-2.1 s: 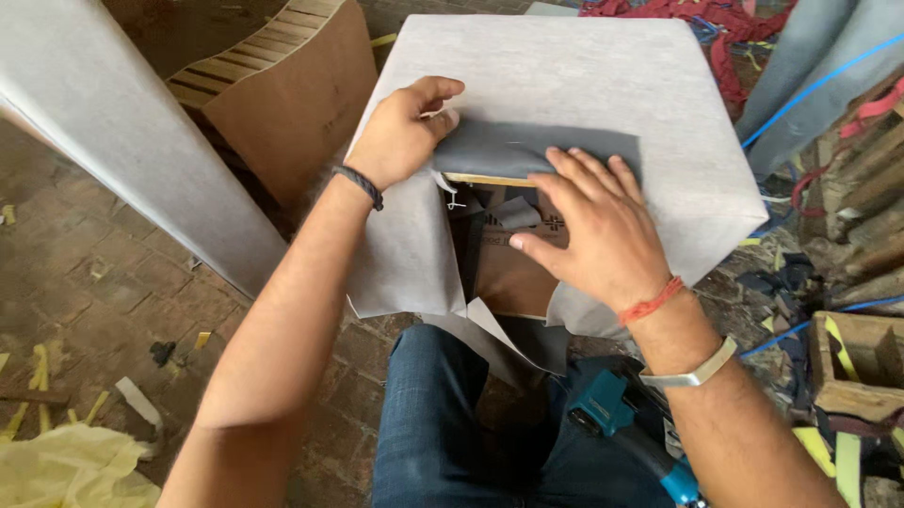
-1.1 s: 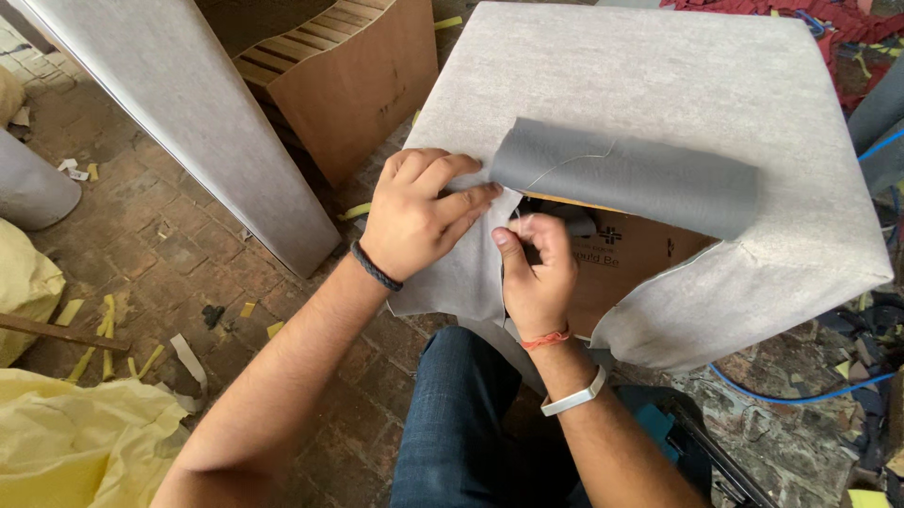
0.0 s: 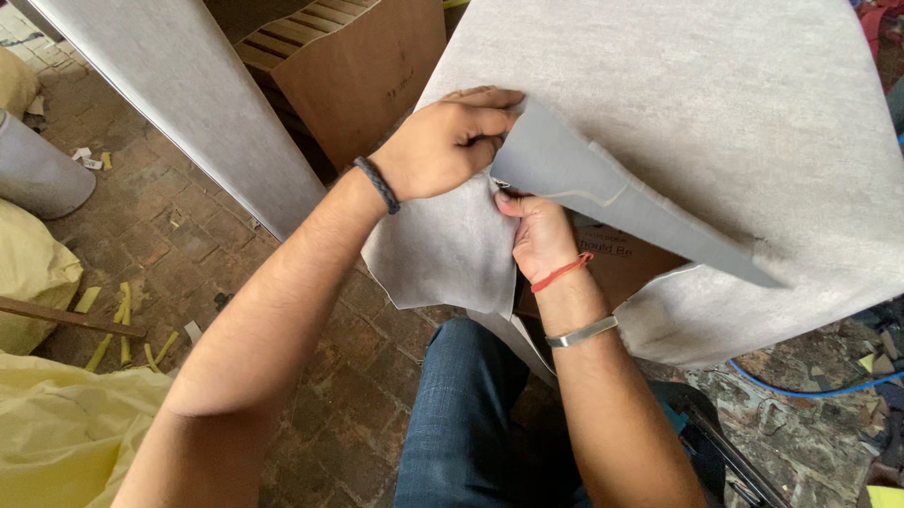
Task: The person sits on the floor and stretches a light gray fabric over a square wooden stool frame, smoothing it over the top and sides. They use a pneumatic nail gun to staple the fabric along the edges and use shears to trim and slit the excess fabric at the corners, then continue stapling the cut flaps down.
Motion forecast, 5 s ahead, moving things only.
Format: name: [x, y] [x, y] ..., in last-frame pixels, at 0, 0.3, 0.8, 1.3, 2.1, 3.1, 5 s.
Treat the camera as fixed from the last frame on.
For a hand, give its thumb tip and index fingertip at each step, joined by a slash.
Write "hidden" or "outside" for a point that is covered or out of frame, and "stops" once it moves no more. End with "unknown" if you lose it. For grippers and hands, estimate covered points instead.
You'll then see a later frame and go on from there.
light gray fabric cover: [629, 155] [621, 159] [631, 155] [650, 123] [641, 158] [646, 145] [641, 171]
left hand: [491, 145]/[530, 123] [472, 213]/[545, 135] [520, 208]/[555, 186] [555, 125]/[546, 78] [566, 211]/[582, 175] [570, 265]/[599, 166] [544, 221]/[556, 223]
right hand: [503, 198]/[508, 171] [541, 184]/[527, 156] [564, 165]/[525, 145] [613, 248]/[618, 234] [651, 287]/[674, 173] [623, 190]/[632, 190] outside

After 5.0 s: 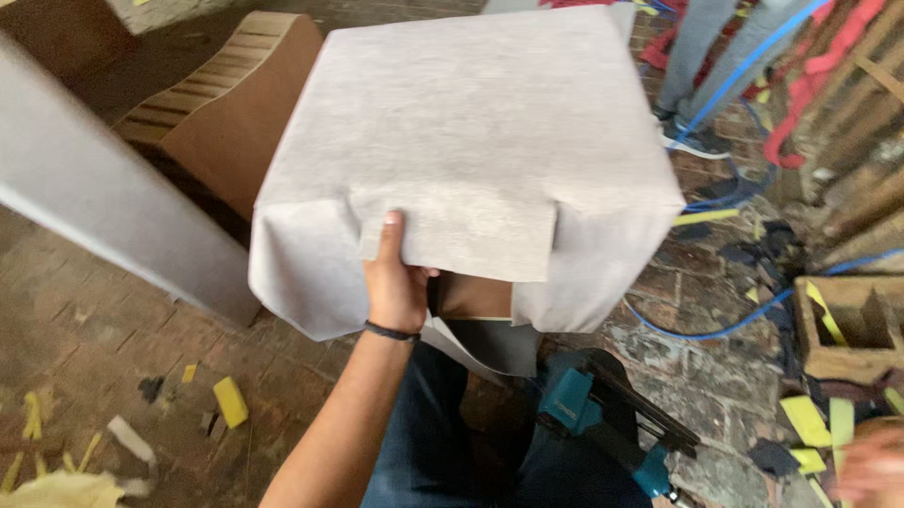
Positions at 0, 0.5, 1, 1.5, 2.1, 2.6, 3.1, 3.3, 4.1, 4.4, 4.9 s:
brass-handled shears: hidden [475, 373] [431, 319] [428, 320] [432, 324] [427, 330] [443, 319] [512, 291] [543, 200] [538, 205] [492, 81]
light gray fabric cover: [463, 162] [458, 147] [446, 158] [437, 159] [439, 161] [440, 164] [440, 159] [441, 160] [431, 142] [440, 147] [407, 149]
small gray fabric scrap: hidden hidden hidden hidden hidden hidden hidden hidden [411, 246] [428, 257] [449, 308]
left hand: [394, 219]/[412, 220] [401, 209]/[412, 225] [390, 237]/[394, 244] [384, 238]/[392, 242] [385, 240]/[393, 249] [383, 243]/[391, 250] [384, 246]/[390, 249] [383, 247]/[392, 248] [384, 250]/[394, 253] [403, 269]/[401, 280] [345, 204]/[330, 156]
right hand: [767, 420]/[769, 407] [449, 432]/[468, 441] [394, 378]/[411, 386] [386, 379]/[407, 385] [397, 382]/[413, 399] [393, 384]/[407, 405] [422, 380]/[439, 401] [518, 346]/[553, 360] [580, 248]/[603, 236] [576, 254]/[597, 243] [518, 132]/[546, 98]

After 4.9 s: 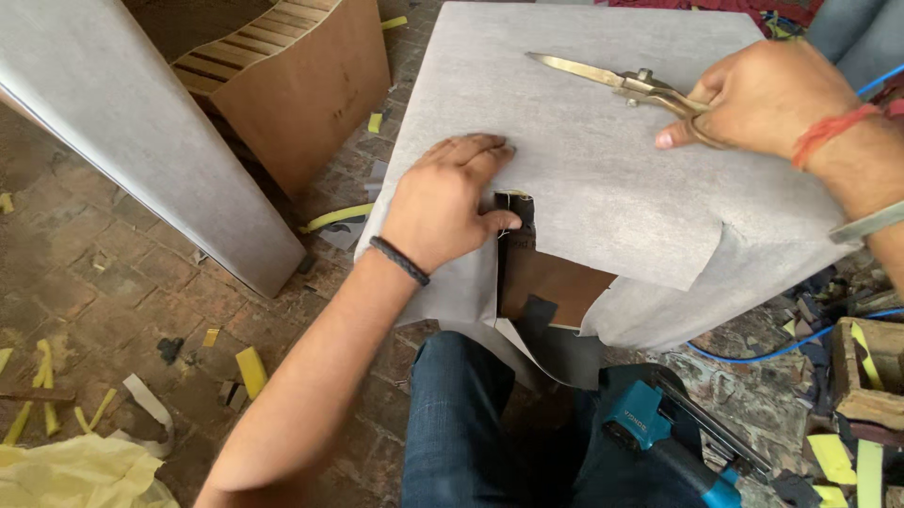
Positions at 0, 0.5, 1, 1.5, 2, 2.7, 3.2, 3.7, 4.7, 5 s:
blue pneumatic staple gun: [658, 430] [658, 430] [658, 430] [658, 430] [631, 423] [536, 278] [530, 282] [505, 275] [513, 278] [545, 280]
light gray fabric cover: [600, 158] [601, 147] [621, 154] [619, 174] [618, 179] [614, 173] stops
left hand: [509, 206]/[505, 153] [509, 185]/[505, 177] [507, 181]/[505, 168] [519, 204]/[560, 162] [518, 200]/[560, 169] [517, 200]/[559, 166] [517, 191]/[549, 173] [505, 192]/[527, 176] [484, 171]/[512, 153] [476, 197]/[483, 157]
right hand: [673, 147]/[706, 115] [520, 188]/[525, 179] [530, 194]/[535, 197] [575, 256]/[566, 252] [611, 450]/[643, 398] [498, 295]/[511, 301] [496, 295]/[510, 306] [472, 298]/[486, 313] [476, 299]/[498, 300] [503, 309]/[515, 291]

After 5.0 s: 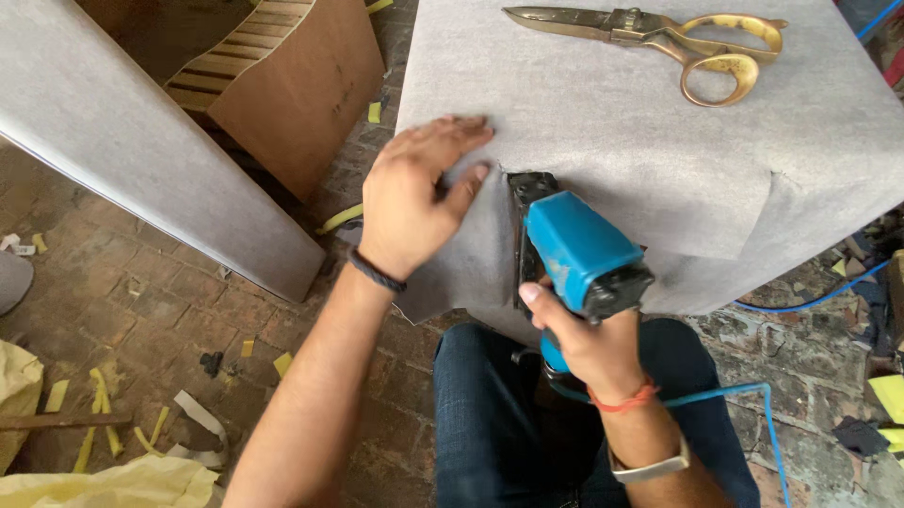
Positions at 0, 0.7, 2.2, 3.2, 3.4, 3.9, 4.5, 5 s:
blue pneumatic staple gun: [576, 257] [582, 230] [571, 216] [557, 234] [583, 255] [596, 292] [572, 253] [555, 242]
light gray fabric cover: [636, 130] [627, 125] [614, 125] [621, 137] [614, 135] [626, 174] [611, 146] [608, 141]
left hand: [486, 174]/[489, 128] [503, 173]/[466, 135] [500, 195]/[460, 157] [494, 214]/[458, 182] [476, 287]/[456, 236] [516, 291]/[526, 275] [495, 239]/[494, 235] [487, 235]/[486, 234]
right hand: [531, 292]/[541, 270] [577, 253]/[523, 231] [567, 172]/[539, 210] [556, 173]/[542, 207] [569, 248]/[568, 254] [578, 283]/[596, 284] [545, 262]/[555, 254] [533, 254]/[543, 247]

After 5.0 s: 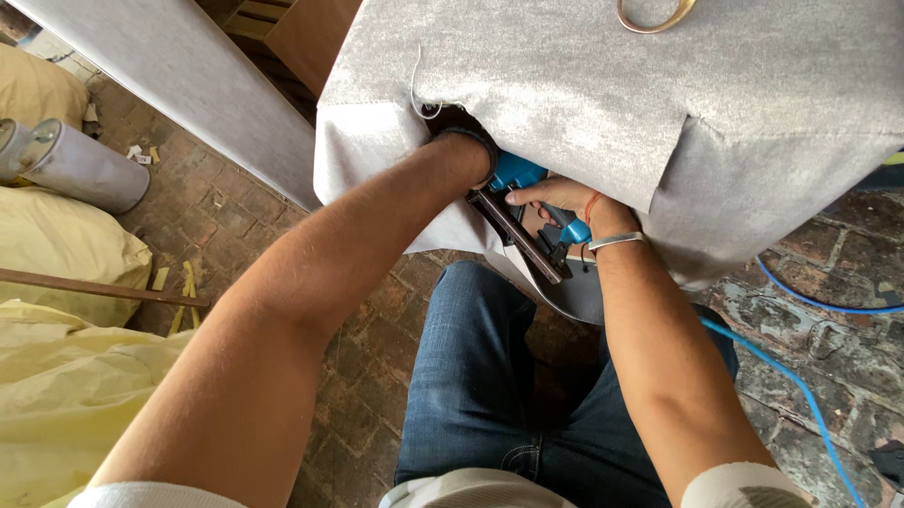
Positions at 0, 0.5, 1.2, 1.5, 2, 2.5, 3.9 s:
brass-handled shears: [654, 11] [654, 11] [654, 11] [654, 11] [654, 11] [654, 11] [895, 20]
blue pneumatic staple gun: [523, 190] [510, 184] [495, 175] [588, 299] [632, 388] [586, 393] [586, 393]
light gray fabric cover: [593, 78] [590, 74] [588, 60] [581, 64] [556, 47] [559, 46] [567, 31]
left hand: [449, 175]/[453, 175] [440, 165]/[444, 167] [384, 146]/[358, 56] [395, 156]/[357, 70] [572, 160]/[632, 104] [639, 32]/[616, 32] [641, 193]/[664, 210]
right hand: [511, 202]/[527, 196] [499, 185]/[514, 173] [491, 171]/[509, 173] [593, 333]/[602, 269] [619, 419]/[637, 359] [631, 266]/[667, 207] outside

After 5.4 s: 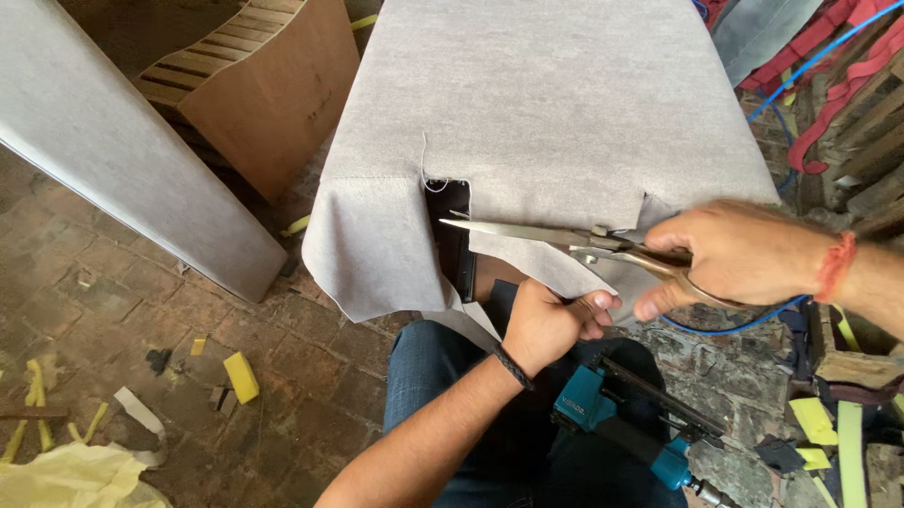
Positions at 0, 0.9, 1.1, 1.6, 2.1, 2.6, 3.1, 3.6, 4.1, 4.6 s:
brass-handled shears: [600, 244] [614, 64] [602, 71] stops
blue pneumatic staple gun: [605, 409] [605, 409] [605, 409] [605, 409] [605, 409] [605, 409] [593, 415] [605, 431] [605, 431] [596, 421]
left hand: [606, 300]/[610, 305] [521, 265]/[518, 227] [545, 220]/[566, 162] [536, 188]/[545, 145] [596, 185]/[602, 110] [591, 186]/[599, 115] [598, 191]/[600, 116] [593, 181]/[601, 113] [597, 183]/[601, 115] [591, 176]/[601, 111]
right hand: [656, 313]/[700, 296] [614, 119]/[661, 107] [628, 125]/[635, 110] [576, 210]/[561, 237] [563, 203]/[549, 217] [586, 240]/[640, 217] [590, 401]/[610, 395] [637, 255]/[646, 217] [612, 233]/[647, 207] [598, 469]/[608, 399]

